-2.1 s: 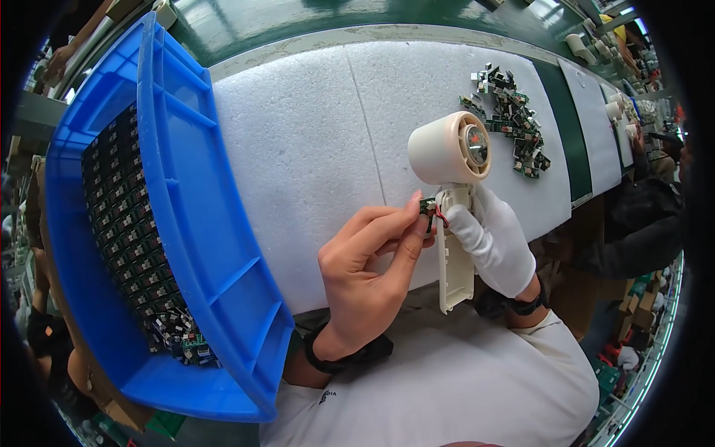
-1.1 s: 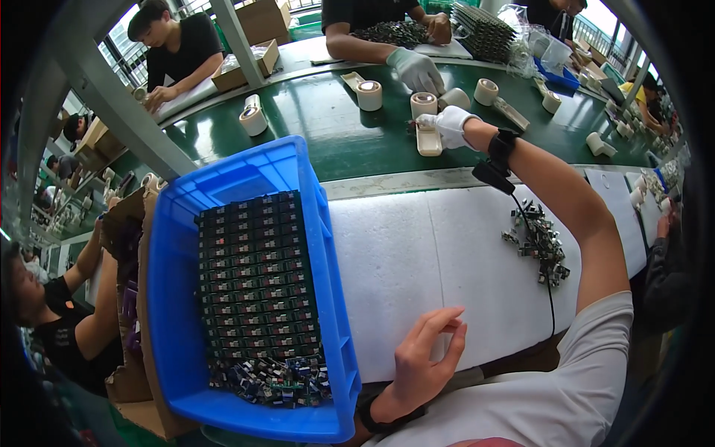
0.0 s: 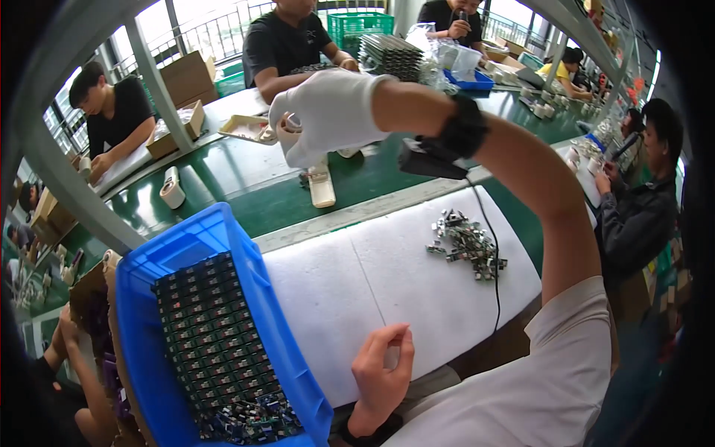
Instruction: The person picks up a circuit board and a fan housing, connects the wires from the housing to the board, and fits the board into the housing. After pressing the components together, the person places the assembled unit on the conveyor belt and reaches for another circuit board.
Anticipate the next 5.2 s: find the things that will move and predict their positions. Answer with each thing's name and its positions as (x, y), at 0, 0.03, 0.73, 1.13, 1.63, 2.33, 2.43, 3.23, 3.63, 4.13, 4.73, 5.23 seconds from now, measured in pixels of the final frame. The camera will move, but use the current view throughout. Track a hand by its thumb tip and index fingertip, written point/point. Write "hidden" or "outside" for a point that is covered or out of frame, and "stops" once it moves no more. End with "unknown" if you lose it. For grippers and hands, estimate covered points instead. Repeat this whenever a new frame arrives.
cream fan housing: (268, 130) (281, 127) (498, 243) (507, 270) (504, 252) (405, 297) (405, 299) (422, 307) (422, 305) (425, 305) (425, 315) (421, 315)
small green circuit board: hidden hidden hidden hidden (425, 245) (402, 339) (404, 344) (432, 363) (443, 372) (377, 337) (390, 334) (391, 342)
left hand: (409, 333)/(405, 325) (411, 333)/(406, 325) (436, 268)/(433, 244) (428, 257)/(426, 244) (425, 253)/(417, 240) (394, 349)/(402, 335) (401, 355)/(407, 341) (428, 376)/(433, 365) (437, 385)/(444, 373) (400, 350)/(383, 339) (401, 349)/(394, 336) (397, 355)/(399, 338)
right hand: (297, 157)/(290, 135) (316, 155)/(305, 130) (536, 262)/(528, 246) (543, 288)/(536, 276) (535, 273)/(530, 256) (443, 289)/(424, 291) (444, 296)/(423, 294) (434, 333)/(400, 320) (412, 334)/(404, 320) (412, 332)/(406, 323) (413, 344)/(410, 331) (411, 345)/(405, 331)

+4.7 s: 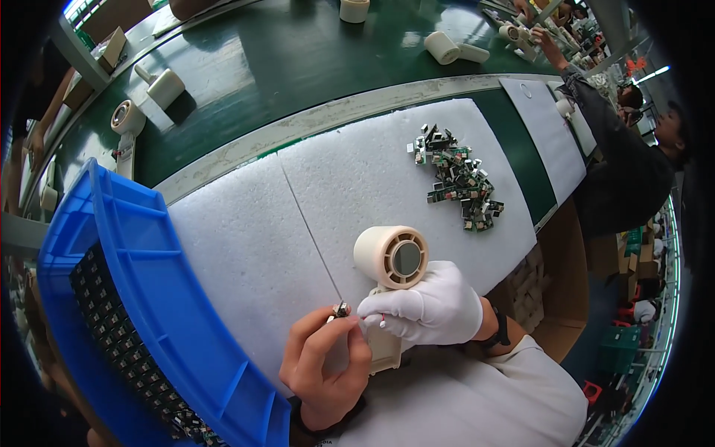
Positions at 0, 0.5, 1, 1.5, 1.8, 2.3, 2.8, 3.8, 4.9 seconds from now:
small green circuit board: (341, 311) (343, 318) (333, 313) (337, 323) (357, 314) (366, 320) (376, 326) (373, 315) (377, 306)
left hand: (357, 328)/(346, 318) (353, 331)/(353, 317) (349, 321)/(342, 313) (354, 329)/(333, 313) (353, 326)/(347, 302) (356, 332)/(359, 309) (363, 339)/(369, 315) (362, 328)/(361, 305) (363, 324)/(364, 299)
right hand: (373, 321)/(368, 306) (370, 324)/(360, 307) (372, 312)/(358, 296) (384, 307)/(370, 305) (388, 308)/(373, 307) (385, 313)/(375, 310) (382, 319)/(377, 311) (402, 321)/(395, 304) (395, 291)/(400, 281)

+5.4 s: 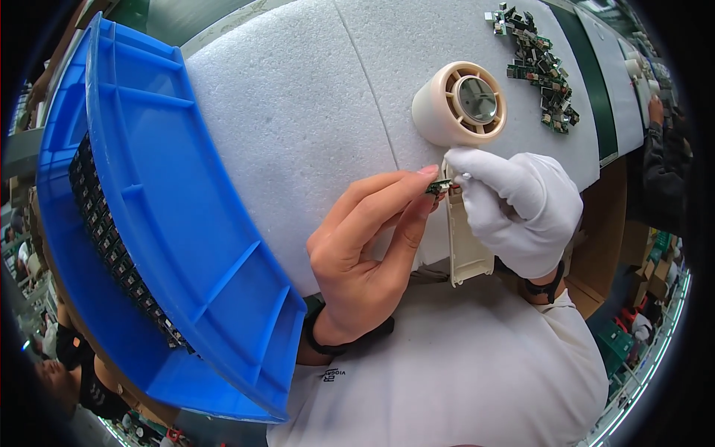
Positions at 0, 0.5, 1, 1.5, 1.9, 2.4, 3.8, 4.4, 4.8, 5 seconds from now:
cream fan housing: (461, 151) (462, 155) (464, 160) (468, 162) (463, 166) (462, 168) (470, 156) (465, 162) (464, 155) (463, 166)
small green circuit board: (439, 187) (444, 194) (456, 201) (462, 198) (456, 203) (458, 202) (444, 182) (423, 192) (418, 189) (423, 202)
left hand: (418, 211)/(427, 174) (415, 210)/(428, 181) (419, 215)/(438, 196) (424, 217)/(438, 195) (417, 219)/(432, 199) (413, 223)/(433, 205) (427, 210)/(423, 167) (428, 207)/(431, 170) (423, 202)/(430, 169) (425, 208)/(433, 176)
right hand: (476, 178)/(460, 162) (472, 195)/(449, 173) (475, 191)/(452, 183) (471, 192)/(456, 191) (467, 196)/(445, 192) (448, 217)/(447, 198) (464, 160)/(447, 154) (457, 172)/(450, 151) (459, 165)/(452, 147) (460, 175)/(452, 155)

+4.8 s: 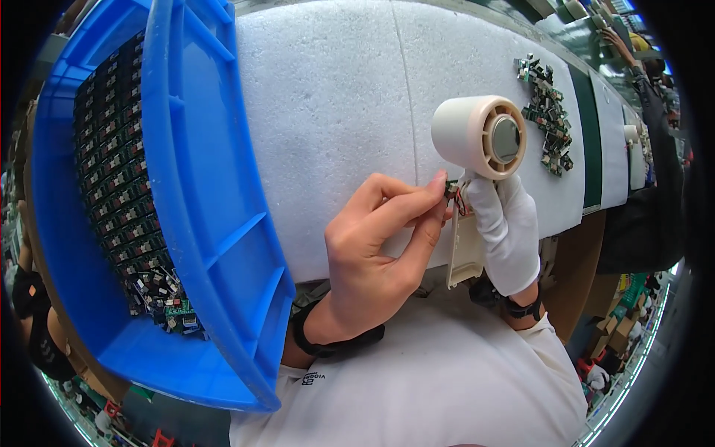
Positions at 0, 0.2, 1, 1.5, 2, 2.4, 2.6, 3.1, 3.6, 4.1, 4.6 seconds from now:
cream fan housing: (474, 179) (470, 188) outside outside stops
small green circuit board: (451, 190) (451, 203) outside outside outside hidden hidden hidden hidden hidden hidden
cream fan housing: hidden outside outside outside outside (487, 152) (472, 140) (478, 176) (477, 206) stops
left hand: (429, 214)/(444, 184) (429, 219)/(445, 191) (431, 217)/(425, 173) (429, 213)/(431, 187) (428, 223)/(431, 210) (460, 208)/(443, 200) (448, 184)/(428, 184) (454, 216)/(428, 222) (470, 259)/(456, 255) (477, 119)/(474, 98) (497, 132)/(507, 107)
right hand: (468, 186)/(461, 171) (467, 194)/(460, 178) (451, 49)/(456, 74) outside (505, 99)/(519, 108) (472, 255)/(471, 249) (473, 199)/(478, 176) (468, 221)/(463, 197) (453, 246)/(458, 237) (452, 250)/(457, 237) (463, 241)/(465, 228)

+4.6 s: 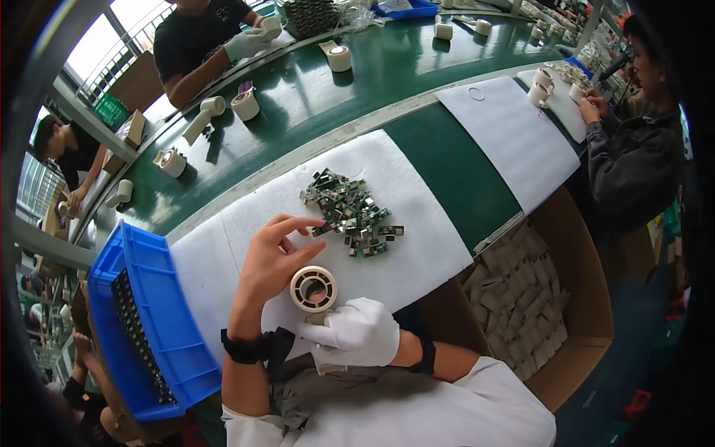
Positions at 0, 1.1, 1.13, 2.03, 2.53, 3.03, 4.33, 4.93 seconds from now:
cream fan housing: (318, 313) (292, 283) (288, 283) (287, 289) (290, 277) (290, 280) (293, 283) (284, 286)
small green circuit board: (320, 229) (269, 300) (270, 299) (274, 306) (268, 294) (278, 302) (287, 309) (274, 301)
left hand: (318, 249)/(320, 224) (276, 308)/(265, 297) (277, 309)/(266, 297) (279, 317)/(268, 302) (268, 305)/(262, 285) (275, 314)/(270, 293) (286, 323)/(280, 301) (274, 316)/(267, 294)
right hand: (317, 338)/(304, 330) (292, 312)/(281, 300) (290, 310)/(277, 298) (294, 312)/(284, 304) (296, 298)/(284, 290) (294, 303)/(287, 298) (297, 314)/(289, 302) (296, 317)/(282, 298)

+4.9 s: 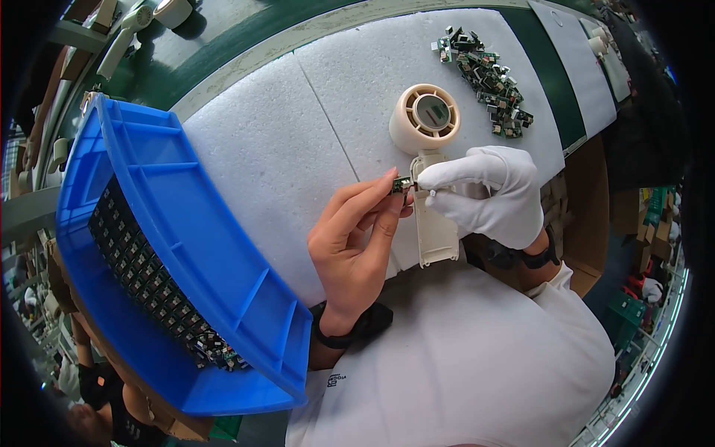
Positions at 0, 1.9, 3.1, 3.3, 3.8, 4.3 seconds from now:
cream fan housing: (429, 162) (426, 158) (427, 164) (426, 161) (417, 164) (412, 80)
small green circuit board: (402, 184) hidden (414, 194) (406, 189) (395, 182) (376, 81)
right hand: (432, 206)/(425, 180) (434, 179)/(431, 179) (418, 202)/(423, 195) (415, 201)/(419, 196) (423, 147)/(411, 95) (398, 37)/(397, 19)

